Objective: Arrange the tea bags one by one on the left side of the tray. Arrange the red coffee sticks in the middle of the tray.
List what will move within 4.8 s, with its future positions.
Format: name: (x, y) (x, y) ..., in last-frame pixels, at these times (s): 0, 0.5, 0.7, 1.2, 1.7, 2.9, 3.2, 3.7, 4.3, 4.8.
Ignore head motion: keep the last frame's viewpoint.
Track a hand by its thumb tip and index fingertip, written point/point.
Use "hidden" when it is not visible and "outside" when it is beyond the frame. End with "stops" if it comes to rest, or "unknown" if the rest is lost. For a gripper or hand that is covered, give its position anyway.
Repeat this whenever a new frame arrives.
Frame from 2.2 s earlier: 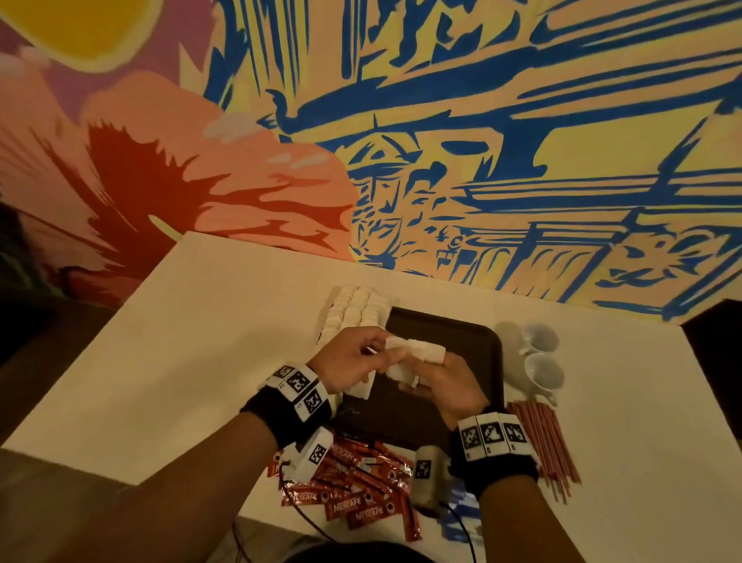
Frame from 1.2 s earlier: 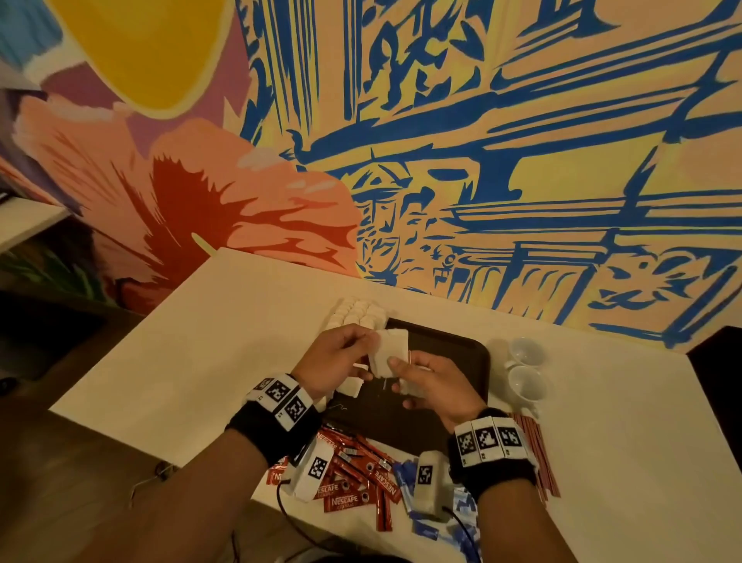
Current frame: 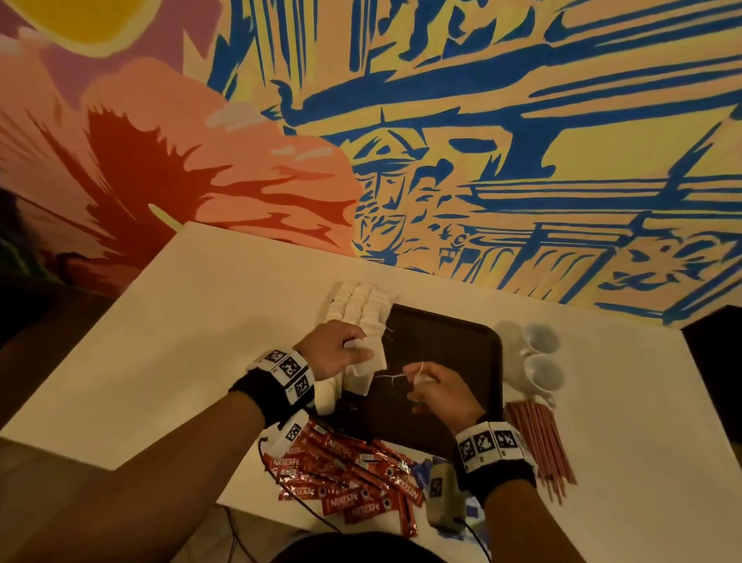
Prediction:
white tea bag: (368, 358) (359, 383) (359, 384) hidden hidden hidden hidden hidden hidden hidden
white tea bag: (423, 378) (428, 395) (423, 394) (388, 379) (360, 380) (353, 398) stops
pile of red coffee sticks: (345, 474) (345, 474) (345, 474) (345, 474) (345, 474) (340, 460) (335, 460) (333, 456) (348, 468) (348, 468)
left hand: (372, 352)/(356, 356) (359, 381)/(359, 374) (359, 377)/(361, 369) (385, 378)/(385, 375) (363, 386)/(357, 387) (351, 499)/(350, 480) (347, 505)/(347, 483) (341, 489)/(346, 470) (332, 462)/(331, 459) (381, 452)/(385, 445)
right hand: (412, 387)/(403, 372) (421, 407)/(415, 397) (422, 406)/(416, 397) (395, 395)/(395, 387) (373, 391)/(371, 386) (372, 485)/(391, 451) (375, 486)/(383, 441) (377, 458)/(381, 447) (379, 431)/(380, 426) (378, 418)/(373, 424)

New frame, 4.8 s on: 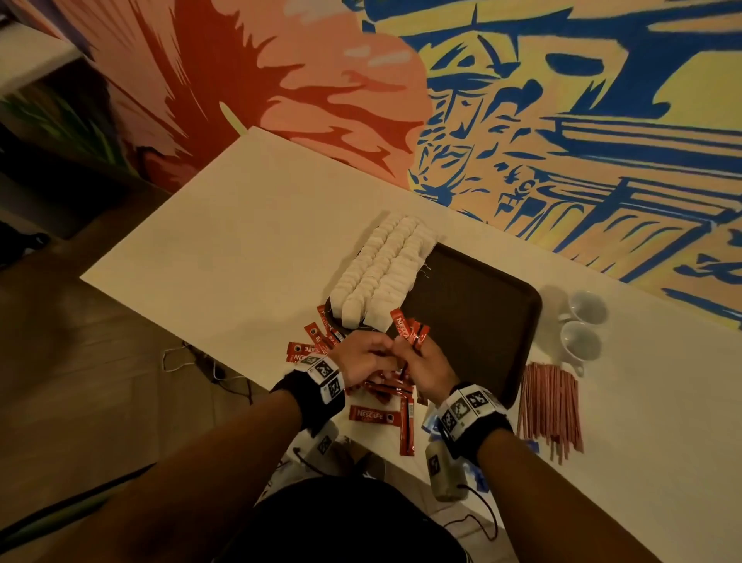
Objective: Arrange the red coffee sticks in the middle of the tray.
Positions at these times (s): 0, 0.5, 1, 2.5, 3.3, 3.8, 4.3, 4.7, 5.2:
pile of red coffee sticks: (362, 383) (364, 377) (341, 363) (333, 378) (328, 362) stops
bunch of red coffee sticks: (410, 332) (421, 383) (410, 393) (390, 391) (440, 302) (439, 250) (429, 242) (448, 249) (486, 261)
left hand: (395, 364)/(400, 360) (384, 373)/(382, 354) (383, 396)/(386, 355) (364, 355)/(378, 345) (397, 248)/(394, 254) (417, 241)/(413, 253) (411, 244)/(405, 238) (428, 256)/(424, 253) (495, 218)/(483, 208)
right hand: (399, 334)/(393, 340) (414, 391)/(418, 394) (409, 400)/(418, 401) (388, 399)/(393, 389) (426, 322)/(427, 299) (445, 211)/(415, 239) (411, 210)/(410, 217) (429, 215)/(425, 228) (455, 246)/(459, 251)

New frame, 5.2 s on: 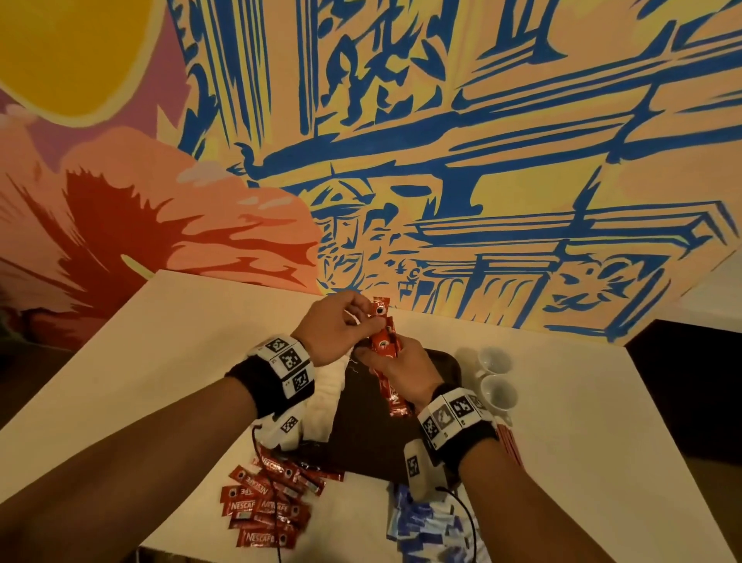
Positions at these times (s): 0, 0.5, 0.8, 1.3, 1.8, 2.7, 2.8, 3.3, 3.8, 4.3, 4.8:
bunch of red coffee sticks: (387, 354) (428, 364) (428, 366) (434, 365) (424, 382) (421, 368) (418, 365) (408, 368) (449, 338) (452, 350) (433, 350)
red coffee stick: hidden (393, 338) (385, 354) (371, 330) (376, 347) stops
red coffee stick: hidden hidden hidden hidden hidden hidden hidden (394, 335) (394, 290) (406, 315) (385, 336)
left hand: (382, 318)/(371, 312) (389, 343)/(393, 341) (388, 370)/(388, 348) (369, 338)/(365, 326) (374, 349)/(371, 342) (404, 320)/(400, 329) (403, 320)/(406, 332) (398, 331)/(395, 327) (369, 276)/(368, 276) (381, 315)/(384, 306) (388, 344)/(390, 327)
right hand: (359, 348)/(365, 350) (404, 346)/(408, 352) (403, 354)/(405, 363) (417, 343)/(417, 354) (409, 366)/(409, 376) (405, 354)/(407, 352) (400, 354)/(402, 351) (380, 360)/(384, 347) (430, 315)/(433, 312) (445, 312)/(437, 322) (416, 326)/(416, 348)

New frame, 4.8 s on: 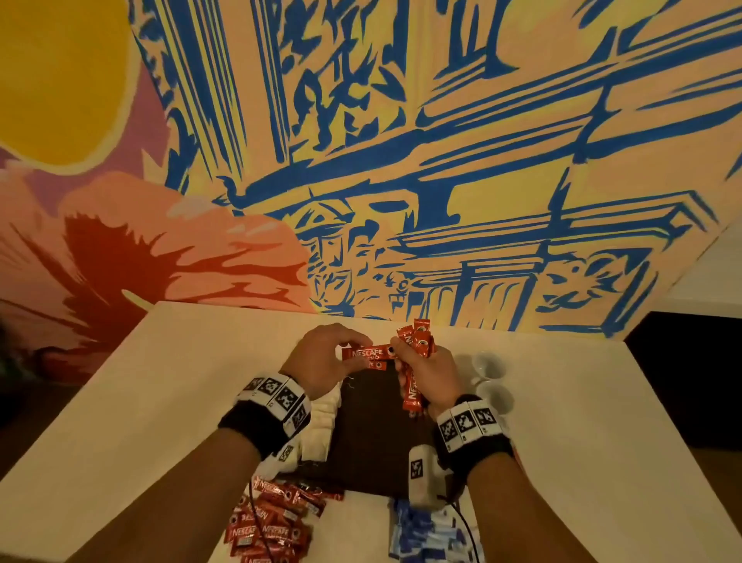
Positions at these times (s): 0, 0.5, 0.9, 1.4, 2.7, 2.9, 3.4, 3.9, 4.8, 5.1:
bunch of red coffee sticks: (413, 362) (427, 367) (427, 385) (431, 391) (444, 443) (439, 442) (444, 425) (447, 420) (473, 467) (488, 496)
red coffee stick: (368, 352) (366, 350) (370, 373) (373, 373) hidden hidden (366, 377) stops
red coffee stick: hidden hidden hidden hidden (385, 426) (381, 428) (365, 398) (371, 384) (364, 395) (364, 395)
left hand: (369, 359)/(370, 343) (358, 350)/(358, 342) (357, 372)/(360, 363) (365, 361)/(372, 353) (386, 423)/(391, 399) (389, 428)/(393, 407) (359, 399)/(355, 391) (359, 386)/(360, 377) (414, 465)/(412, 451) outside/(441, 553)
right hand: (395, 340)/(397, 362) (416, 341)/(414, 356) (415, 365)/(414, 374) (416, 369)/(417, 376) (409, 426)/(415, 437) (402, 426)/(410, 439) (418, 404)/(424, 417) (423, 399)/(427, 404) (459, 430)/(451, 439) (471, 464)/(453, 471)

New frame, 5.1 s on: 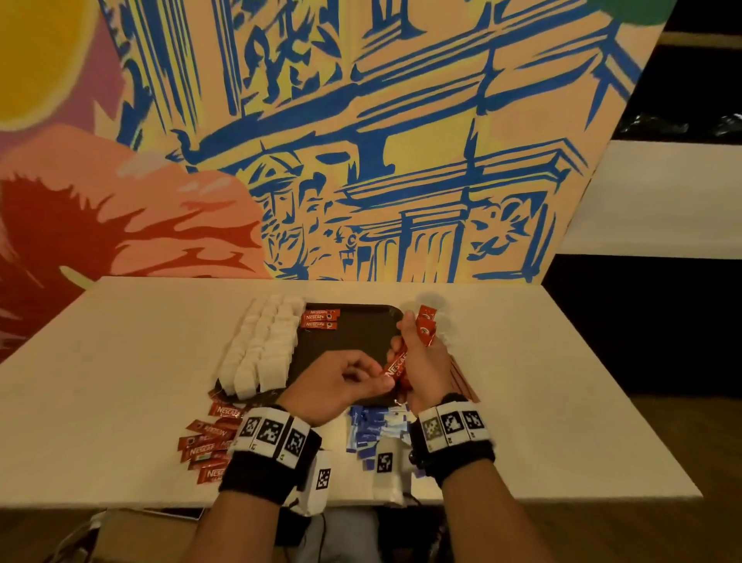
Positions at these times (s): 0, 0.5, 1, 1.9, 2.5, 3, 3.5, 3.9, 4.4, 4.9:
bunch of red coffee sticks: (422, 339) (428, 379) (427, 369) (417, 383) (406, 384) (392, 371) (408, 377) (400, 376) (421, 371) (418, 361)
red coffee stick: (397, 364) (379, 369) (372, 365) (320, 382) (317, 397) (311, 392) stops
left hand: (392, 384)/(384, 379) (359, 363)/(367, 362) (352, 366)/(355, 342) (306, 379)/(309, 379) (303, 396)/(313, 394) (289, 340)/(297, 338) (388, 411)/(381, 401) (379, 408)/(378, 401) (365, 375)/(366, 369) (357, 375)/(360, 365)
right hand: (406, 312)/(394, 327) (398, 353)/(400, 363) (390, 361)/(396, 367) (394, 361)/(395, 383) (382, 365)/(383, 385) (365, 365)/(370, 372) (390, 348)/(382, 377) (370, 355)/(375, 373) (390, 351)/(397, 374) (379, 353)/(393, 361)

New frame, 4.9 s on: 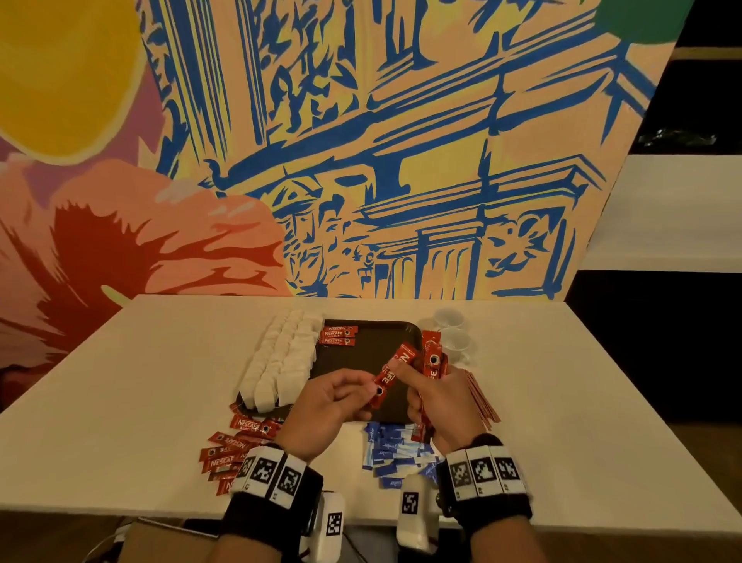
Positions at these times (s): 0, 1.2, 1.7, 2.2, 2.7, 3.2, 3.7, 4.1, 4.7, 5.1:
bunch of red coffee sticks: (431, 374) (418, 369) (411, 373) (427, 377) (426, 370) (455, 390) (453, 368) (446, 364) (423, 366) (418, 367)
red coffee stick: (390, 374) (359, 340) (350, 331) (330, 370) (328, 392) stops
red coffee stick: hidden hidden hidden hidden hidden hidden (425, 391) (416, 378) (377, 352) (373, 359)
left hand: (371, 387)/(374, 378) (349, 365)/(346, 345) (356, 363)/(361, 346) (326, 389)/(329, 383) (334, 374)/(338, 362) (420, 443)/(414, 431) (419, 410)/(412, 403) (396, 390)/(399, 383) (354, 363)/(358, 351) (348, 356)/(351, 344)
right hand: (392, 365)/(406, 374) (391, 361)/(390, 369) (385, 361)/(382, 369) (404, 359)/(403, 370) (403, 353)/(407, 378) (450, 359)/(439, 396) (457, 332)/(435, 365) (458, 326)/(434, 347) (400, 338)/(398, 352) (388, 359)/(387, 358)

